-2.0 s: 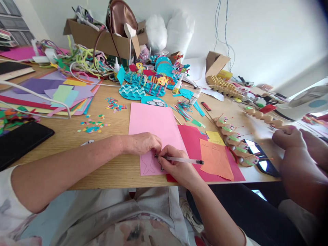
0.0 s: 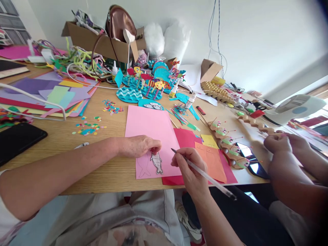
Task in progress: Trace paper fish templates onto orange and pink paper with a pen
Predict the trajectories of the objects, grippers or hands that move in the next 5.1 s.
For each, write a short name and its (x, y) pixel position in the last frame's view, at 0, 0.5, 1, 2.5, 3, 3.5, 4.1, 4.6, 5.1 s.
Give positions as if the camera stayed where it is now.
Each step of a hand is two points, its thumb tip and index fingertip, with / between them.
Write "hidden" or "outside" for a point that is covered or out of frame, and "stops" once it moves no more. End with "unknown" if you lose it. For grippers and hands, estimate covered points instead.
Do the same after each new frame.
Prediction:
clear pen with black cap: (203, 174) (180, 171) (178, 171) (173, 151) (173, 150) (174, 148) (174, 147) (175, 147) (176, 150)
left hand: (149, 149)/(155, 156) (152, 152)/(156, 159) (152, 170)/(159, 169) (150, 171)/(159, 166) (150, 171)/(159, 166) (150, 171)/(160, 166) (151, 167)/(158, 165) stops
right hand: (176, 155)/(175, 156) (165, 154)/(161, 152) (163, 153)/(160, 153) (159, 155)/(157, 155) (159, 153)/(158, 154) (160, 150)/(159, 150) (160, 150)/(160, 150) stops

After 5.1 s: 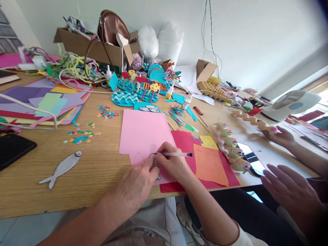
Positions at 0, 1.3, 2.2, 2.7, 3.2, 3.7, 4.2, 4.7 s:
clear pen with black cap: (173, 154) (174, 155) (175, 155) (177, 161) (180, 166) (180, 162) (176, 158) (181, 167)
right hand: (159, 154)/(159, 156) (161, 155)/(160, 156) (160, 155)/(160, 156) (162, 159)/(162, 161) (164, 164)/(163, 167) (163, 159)/(163, 161) (161, 156)/(161, 158) (164, 165)/(165, 168)

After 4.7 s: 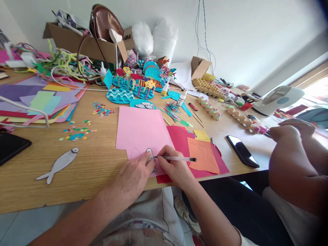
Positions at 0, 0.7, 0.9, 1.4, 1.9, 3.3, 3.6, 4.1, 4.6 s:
clear pen with black cap: (175, 159) (178, 164) (178, 165) (178, 164) (178, 162) (178, 163) (178, 165) (180, 170) (179, 170)
right hand: (160, 157)/(160, 160) (161, 161)/(162, 164) (161, 162)/(162, 166) (161, 162)/(162, 166) (162, 161)/(162, 163) (161, 161)/(161, 163) (162, 163)/(161, 166) (162, 168)/(162, 172) (163, 169)/(162, 173)

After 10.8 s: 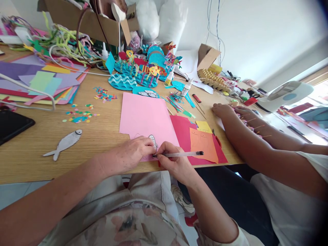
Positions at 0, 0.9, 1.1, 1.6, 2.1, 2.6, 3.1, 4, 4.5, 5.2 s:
clear pen with black cap: (178, 154) (178, 154) (177, 153) (176, 151) (174, 150) (173, 151) (171, 153) (174, 155) (177, 156) (184, 161)
left hand: (150, 153)/(155, 157) (148, 150)/(153, 153) (148, 149)/(154, 152) (149, 148)/(154, 152) (147, 148)/(153, 150) (147, 147)/(153, 149) (146, 146)/(154, 148) (148, 147)/(153, 150) (147, 147)/(153, 150) (147, 144)/(158, 145)
right hand: (160, 156)/(159, 158) (159, 155)/(159, 157) (159, 154)/(159, 155) (159, 152)/(158, 154) (156, 150)/(156, 152) (154, 149)/(154, 150) (153, 147)/(152, 148) (155, 151)/(155, 154) (158, 154)/(158, 156) (167, 145)/(163, 143)

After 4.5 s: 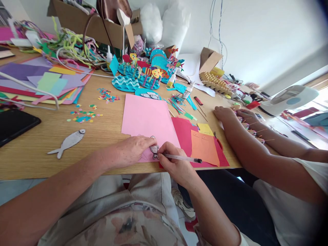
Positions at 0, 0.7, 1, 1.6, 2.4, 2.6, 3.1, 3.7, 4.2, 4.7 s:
clear pen with black cap: (178, 158) (185, 162) (184, 160) (184, 160) (184, 161) (183, 161) (183, 161) (205, 155) (195, 163) (188, 167)
small patterned paper fish template: (154, 148) (154, 148) (154, 148) (155, 147) (114, 131) (111, 135) (113, 134) (106, 135) stops
left hand: (148, 148)/(154, 151) (149, 144)/(159, 146) (148, 141)/(160, 140) (151, 143)/(155, 142) (111, 126)/(121, 128) (110, 130)/(117, 133) (108, 128)/(115, 138) (131, 103)/(143, 107) (119, 116)/(126, 119) (110, 120)/(113, 124)
right hand: (159, 155)/(159, 157) (168, 146)/(164, 145) (168, 146)/(165, 143) (168, 146)/(166, 143) (168, 146)/(165, 144) (168, 147)/(164, 144) (166, 147)/(162, 145) (185, 135)/(184, 129) (180, 148)/(175, 138) (176, 154)/(172, 148)

